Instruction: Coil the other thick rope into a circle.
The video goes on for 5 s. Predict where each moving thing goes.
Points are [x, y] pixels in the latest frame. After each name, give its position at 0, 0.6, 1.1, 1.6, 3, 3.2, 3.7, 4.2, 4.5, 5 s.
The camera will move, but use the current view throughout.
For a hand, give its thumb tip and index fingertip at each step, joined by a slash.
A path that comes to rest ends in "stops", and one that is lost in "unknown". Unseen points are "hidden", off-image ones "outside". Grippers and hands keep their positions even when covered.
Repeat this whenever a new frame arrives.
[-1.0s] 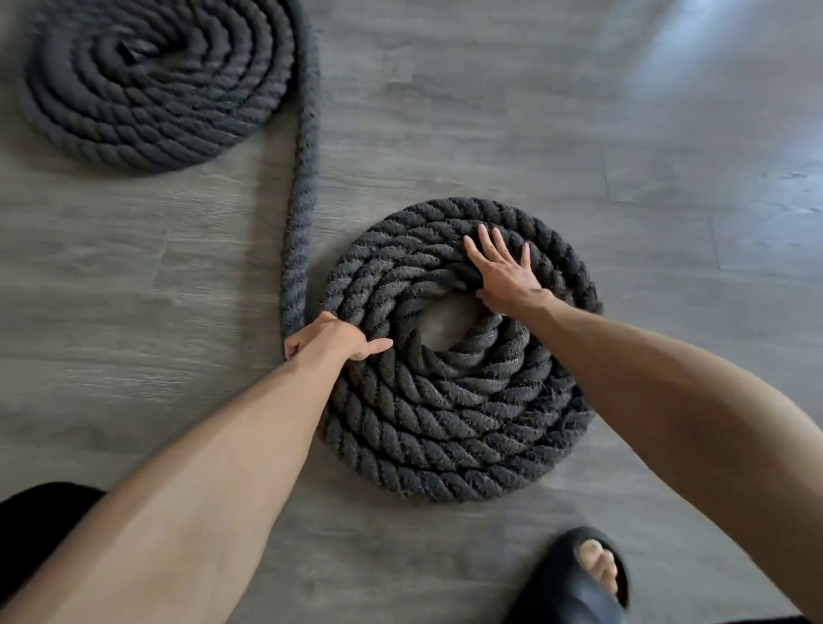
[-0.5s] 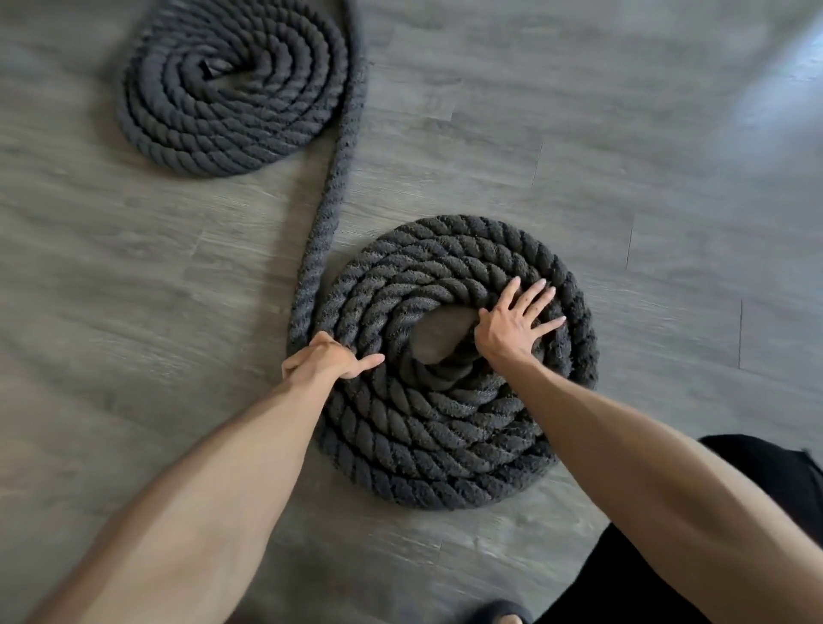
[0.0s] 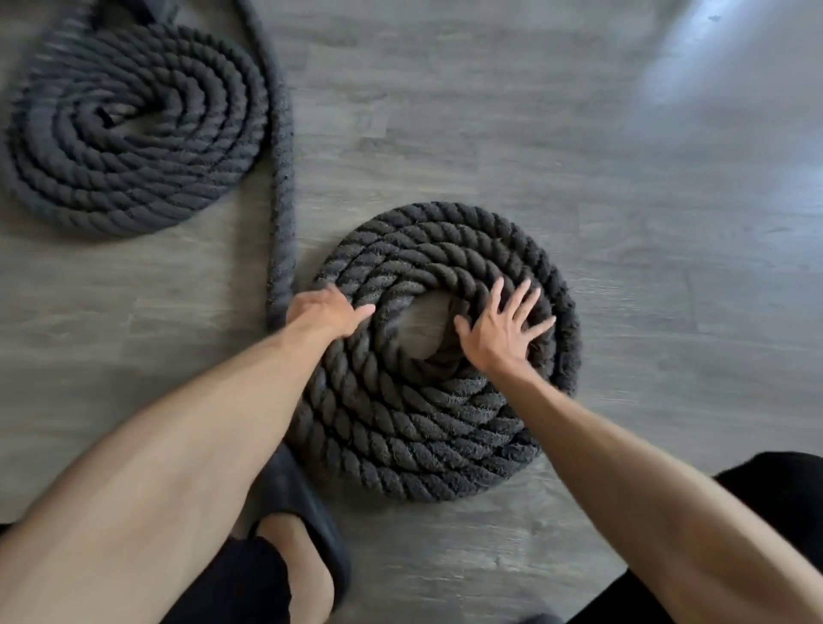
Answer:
thick black coiled rope: [433, 347] [412, 310] [376, 185] [393, 156] [410, 30] [394, 13] outside outside outside outside
left hand: [380, 302]/[332, 281] [405, 260]/[374, 187] [353, 184]/[291, 143] [360, 160]/[290, 138] [378, 54]/outside [370, 37]/outside [366, 5]/outside outside outside outside
right hand: [458, 319]/[503, 289] [443, 300]/[490, 269] [411, 185]/[406, 138] [420, 170]/[454, 143] [435, 67]/[452, 37] [425, 45]/[435, 11] [413, 8]/outside outside outside outside

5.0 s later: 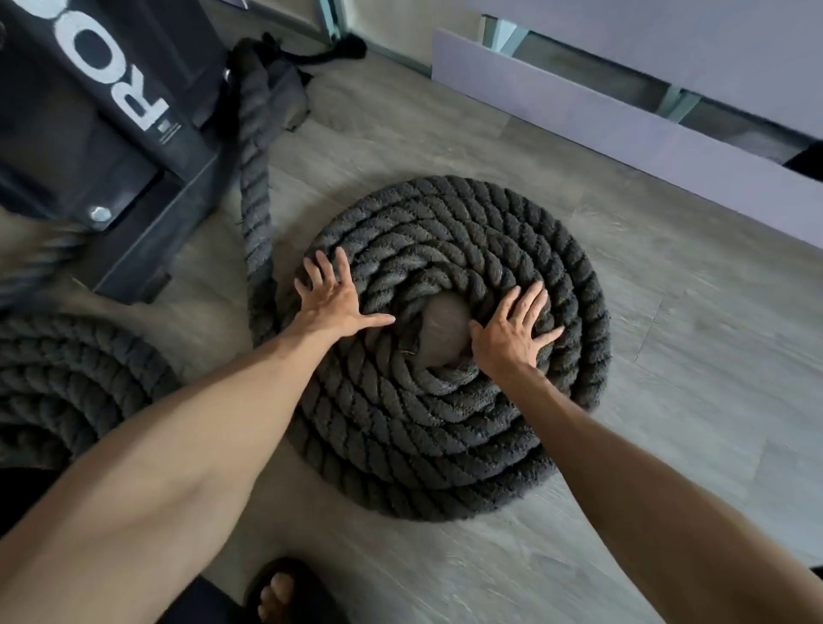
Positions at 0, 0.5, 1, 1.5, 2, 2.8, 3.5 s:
thick black coiled rope: [446, 344] [442, 264] [443, 202] [440, 218] [383, 257] stops
thick black coiled rope: [45, 412] [45, 412] [45, 412] [45, 412] [45, 412] [90, 461] [162, 453]
left hand: [397, 318]/[335, 253] [405, 277]/[332, 239] [406, 229]/[330, 222] [339, 277]/[319, 260] [158, 506]/[79, 507] [153, 457]/[83, 469] [219, 424]/[164, 442]
right hand: [471, 320]/[516, 289] [474, 251]/[502, 210] [462, 187]/[471, 142] [454, 188]/[464, 153] [143, 438]/[124, 418] [212, 440]/[190, 402] [278, 368]/[244, 335]

